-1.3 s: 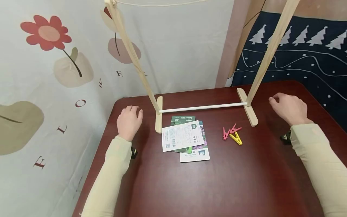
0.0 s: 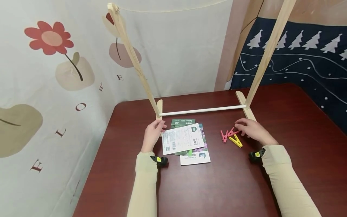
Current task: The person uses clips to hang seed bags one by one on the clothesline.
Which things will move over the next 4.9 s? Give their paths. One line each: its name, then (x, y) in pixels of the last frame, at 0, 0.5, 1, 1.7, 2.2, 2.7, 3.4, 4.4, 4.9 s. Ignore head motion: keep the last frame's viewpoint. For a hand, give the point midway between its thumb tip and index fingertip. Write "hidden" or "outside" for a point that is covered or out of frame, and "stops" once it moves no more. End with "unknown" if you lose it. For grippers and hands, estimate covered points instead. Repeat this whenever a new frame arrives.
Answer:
red clothespin: (232, 133) (232, 133) (232, 133) (232, 133) (232, 133) (232, 133) (232, 133) (227, 130) (230, 126)
left hand: (159, 122) (156, 123) (157, 125) (163, 128) (168, 132) (170, 134) stops
right hand: (231, 125) (227, 128) (225, 126) (224, 127) (224, 127) (223, 127) (225, 129) (225, 125) (229, 121)

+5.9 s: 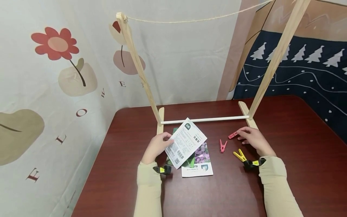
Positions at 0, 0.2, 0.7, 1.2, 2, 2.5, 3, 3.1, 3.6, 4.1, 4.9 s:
white seed packet: (185, 143) (184, 141) (182, 141) (185, 140) (184, 133) (183, 126) (178, 121) (178, 119) (173, 111) (170, 106) (168, 96)
red clothespin: (234, 135) (234, 135) (234, 136) (233, 136) (225, 134) (224, 126) (224, 124) (224, 123) (225, 118) (226, 110) (224, 99)
left hand: (168, 140) (167, 138) (166, 137) (166, 137) (163, 136) (161, 133) (160, 130) (159, 129) (156, 124) (154, 120) (152, 112)
right hand: (233, 131) (233, 132) (234, 134) (232, 133) (224, 131) (222, 125) (223, 123) (223, 123) (224, 117) (225, 109) (224, 99)

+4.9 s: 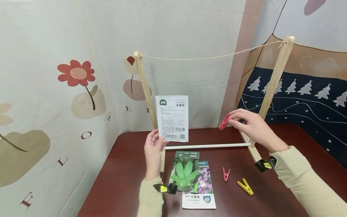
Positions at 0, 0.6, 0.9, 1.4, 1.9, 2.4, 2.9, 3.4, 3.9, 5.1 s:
white seed packet: (172, 118) (172, 115) (171, 113) (170, 111) (172, 110) (172, 106) (169, 101) (168, 97) (166, 94) (166, 93)
red clothespin: (224, 122) (226, 116) (226, 112) (225, 104) (222, 95) (217, 86) (207, 79) (205, 73) (199, 64) (179, 61)
left hand: (156, 133) (155, 130) (155, 129) (153, 129) (153, 127) (153, 125) (151, 121) (150, 118) stops
right hand: (224, 122) (226, 115) (226, 112) (226, 104) (223, 95) (218, 85) (209, 78) (205, 71) (199, 62) (179, 55)

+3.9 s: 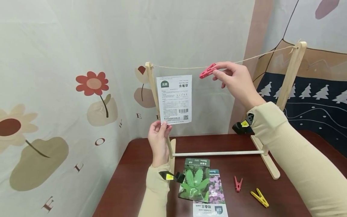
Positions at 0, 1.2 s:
red clothespin: (208, 71) (188, 68)
right hand: (208, 69) (188, 63)

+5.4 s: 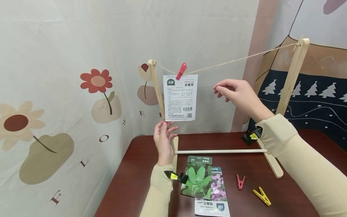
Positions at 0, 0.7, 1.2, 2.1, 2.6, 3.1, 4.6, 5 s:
left hand: (161, 122) (164, 126) (169, 133) (166, 143) (168, 148) (172, 155) (187, 164) (186, 165)
right hand: (211, 89) (219, 107) (223, 115) (243, 130) (250, 143) (257, 148) (250, 168) (250, 173)

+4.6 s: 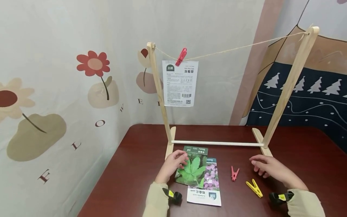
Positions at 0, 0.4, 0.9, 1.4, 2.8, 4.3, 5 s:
left hand: (183, 155) (182, 156) (185, 156) (193, 159) (208, 174) unknown
right hand: (246, 162) (246, 167) (245, 170) (246, 177) (241, 180) (235, 178) (235, 177)

